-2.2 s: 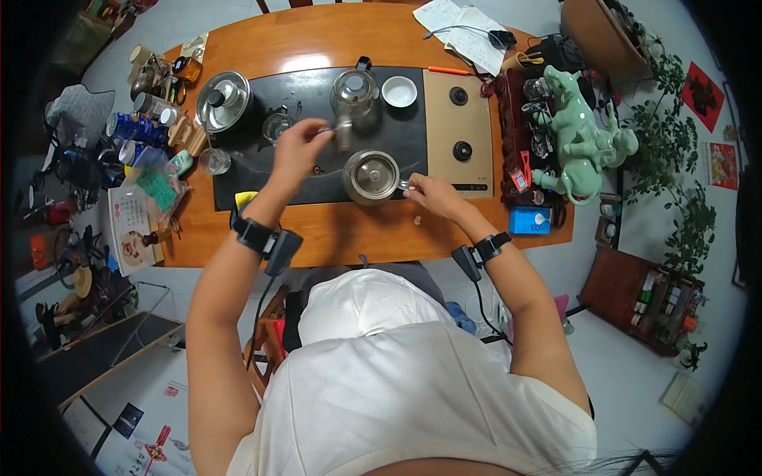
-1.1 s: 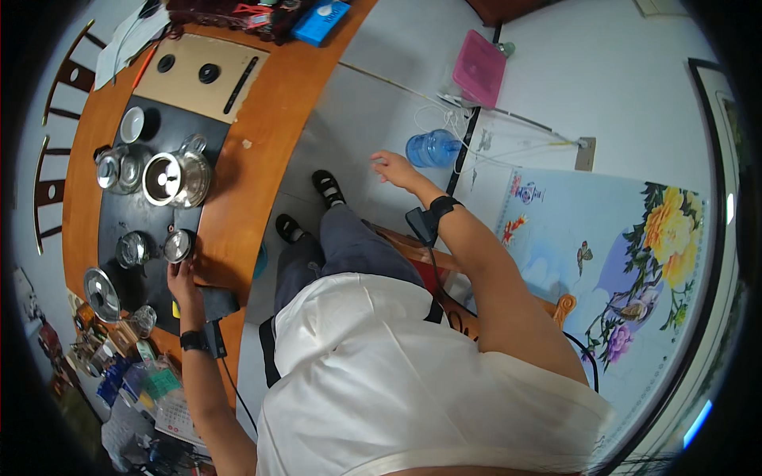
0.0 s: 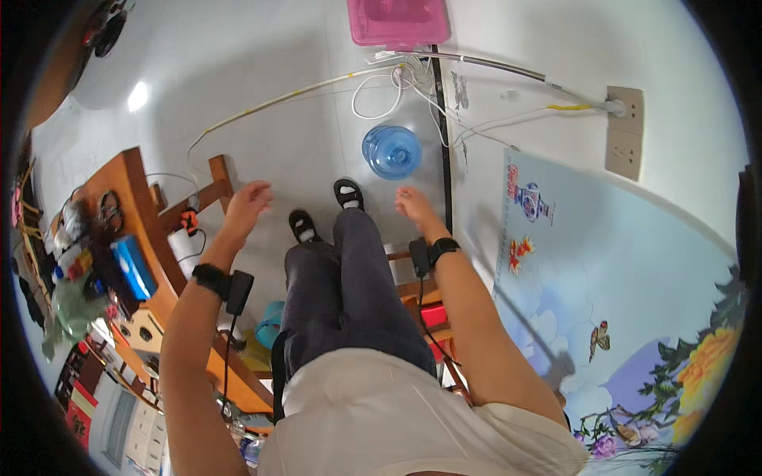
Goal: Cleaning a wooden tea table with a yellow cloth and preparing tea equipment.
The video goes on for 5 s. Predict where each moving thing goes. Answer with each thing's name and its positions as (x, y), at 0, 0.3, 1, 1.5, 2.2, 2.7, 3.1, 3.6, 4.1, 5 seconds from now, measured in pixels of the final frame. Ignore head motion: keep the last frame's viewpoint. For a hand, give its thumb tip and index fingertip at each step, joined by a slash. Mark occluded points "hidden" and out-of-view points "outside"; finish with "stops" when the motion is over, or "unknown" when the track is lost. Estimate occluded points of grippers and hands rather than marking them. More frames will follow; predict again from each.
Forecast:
large blue water jug: (392, 151) (392, 151) (392, 151) (392, 151) (403, 159) (366, 186) (340, 224) (265, 310) (222, 411) (210, 424)
left hand: (265, 189)/(268, 185) (323, 164)/(323, 164) (307, 173)/(307, 175) (320, 168)/(320, 171) (390, 143)/(391, 138) (341, 182)/(335, 173) (299, 243)/(298, 224) (244, 347)/(248, 313) (219, 428)/(218, 392) (202, 437)/(202, 404)
right hand: (395, 197)/(395, 191) (351, 174)/(357, 169) (371, 139)/(371, 143) (379, 185)/(385, 181) (400, 196)/(404, 186) (388, 226)/(387, 214) (394, 249)/(387, 231) (344, 274)/(334, 253) (251, 393)/(237, 377) (218, 417)/(210, 402)

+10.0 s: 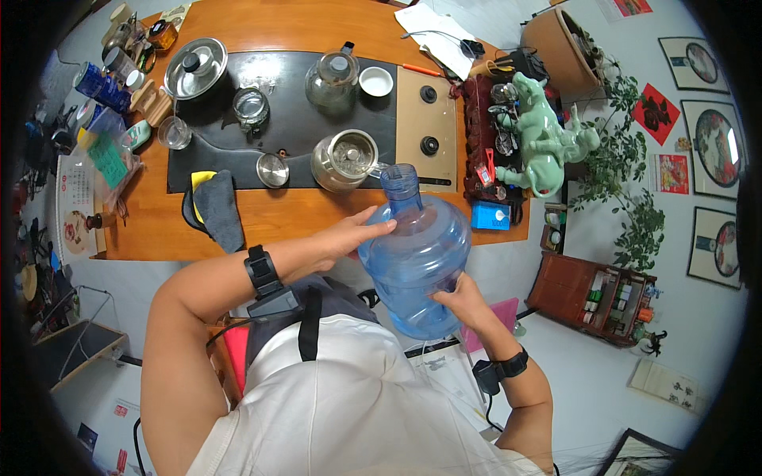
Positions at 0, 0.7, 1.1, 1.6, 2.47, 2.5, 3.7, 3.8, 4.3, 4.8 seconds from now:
large blue water jug: (417, 261) (449, 311) (427, 327) (410, 334) (407, 334) (406, 333) (403, 341) stops
left hand: (400, 222)/(393, 211) (455, 291)/(439, 273) (428, 237)/(452, 216) (422, 222)/(446, 199) (457, 242)/(477, 233) (458, 253)/(481, 250) (402, 344)/(411, 340) (405, 343)/(411, 337) (428, 320)/(429, 319) (408, 271)/(399, 269)
right hand: (429, 295)/(430, 277) (450, 340)/(452, 331) (420, 342)/(422, 339) (402, 340)/(403, 340) (396, 335)/(397, 335) (395, 336)/(396, 336) (387, 347)/(383, 344) (390, 347)/(385, 344) (405, 352)/(404, 349) (443, 298)/(436, 303)

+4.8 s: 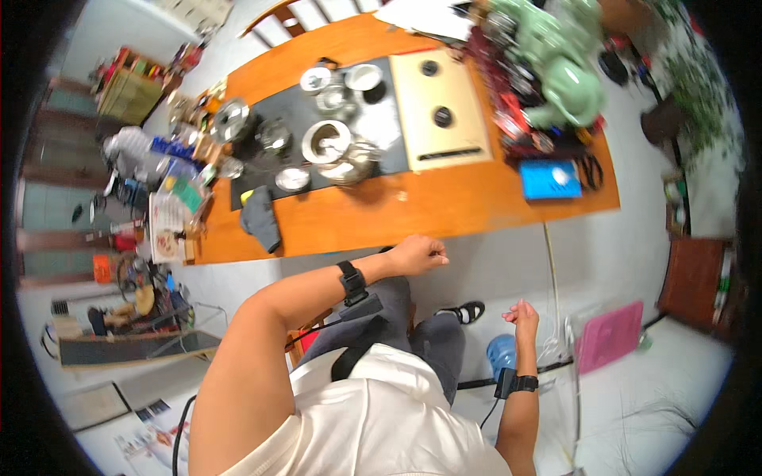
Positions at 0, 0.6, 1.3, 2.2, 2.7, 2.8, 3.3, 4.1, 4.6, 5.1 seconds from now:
glass kettle with steel rim: (338, 152) (338, 152) (338, 152) (338, 152) (338, 152) (338, 152) (338, 152) (338, 152) (338, 152) (357, 158)
small steel kettle lid: (293, 180) (293, 180) (311, 175) (343, 136) (347, 141) (347, 140) (339, 139) (349, 141) (355, 141) (426, 31)
left hand: (445, 261)/(437, 259) (300, 206)/(296, 190) (321, 183)/(320, 177) (338, 129)/(338, 128) (336, 137)/(340, 130) (334, 140)/(339, 125) (281, 185)/(278, 170) (283, 197)/(281, 187) (296, 193)/(295, 179) (314, 218)/(322, 188)
right hand: (520, 301)/(513, 307) (380, 234)/(385, 233) (385, 238)/(390, 237) (421, 226)/(424, 225) (410, 219)/(413, 219) (395, 200)/(400, 193) (349, 144)/(330, 125) (345, 142)/(336, 135) (347, 144)/(338, 134) (390, 163)/(389, 148)

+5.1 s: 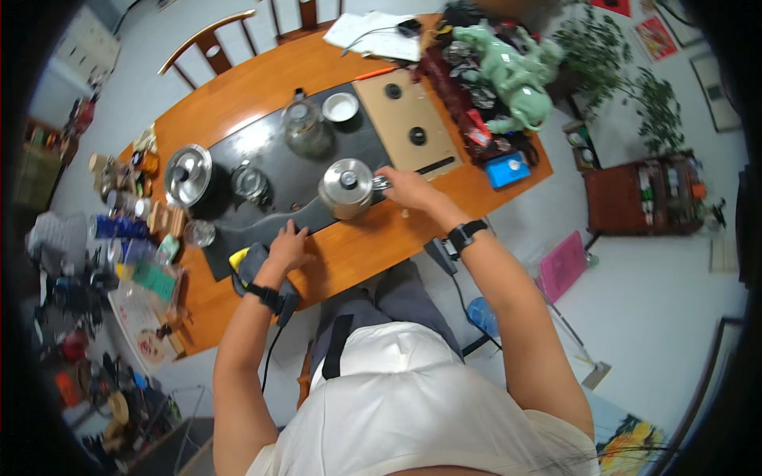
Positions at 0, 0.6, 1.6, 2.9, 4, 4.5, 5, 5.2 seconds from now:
glass kettle with steel rim: (348, 190) (350, 197) (398, 83) stops
left hand: (311, 261)/(305, 229) (314, 270)/(305, 236) (317, 276)/(301, 240) (306, 261)/(297, 235) (271, 296)/(256, 255) (270, 293)/(256, 253) (270, 289)/(257, 252) (273, 272)/(263, 253)
right hand: (387, 189)/(379, 175) (378, 195)/(394, 206) (418, 93)/(423, 109) (458, 184)/(454, 161) (431, 196)/(423, 170) (431, 194)/(414, 173) (408, 206)/(402, 182) (367, 233)/(356, 211)

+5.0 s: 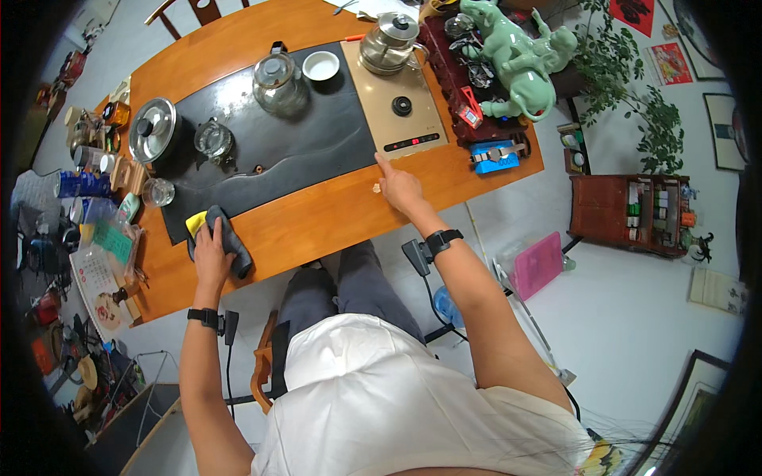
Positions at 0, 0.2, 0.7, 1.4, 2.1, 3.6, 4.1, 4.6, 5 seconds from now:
yellow and grey cloth: (218, 240) (227, 235) (347, 189) (257, 214) (360, 189) (253, 139) (270, 164) (223, 172) (224, 144)
small glass pitcher with handle: (214, 140) (214, 140) (214, 140) (214, 140) (214, 140) (189, 208) (190, 234) (185, 243) (184, 240)
left hand: (227, 257)/(216, 216) (231, 239)/(222, 217) (226, 258)/(211, 230) (219, 292)/(190, 256) (226, 169)/(219, 163) (205, 234)/(209, 239) (206, 255)/(211, 259) (203, 264)/(208, 270) (205, 264)/(209, 269)
right hand: (383, 181)/(379, 154) (334, 205)/(324, 180) (320, 226)/(303, 203) (255, 240)/(237, 217) (349, 204)/(358, 170) (254, 163)/(246, 168) (273, 150)/(262, 145) (241, 174)/(220, 172) (232, 170)/(221, 156)

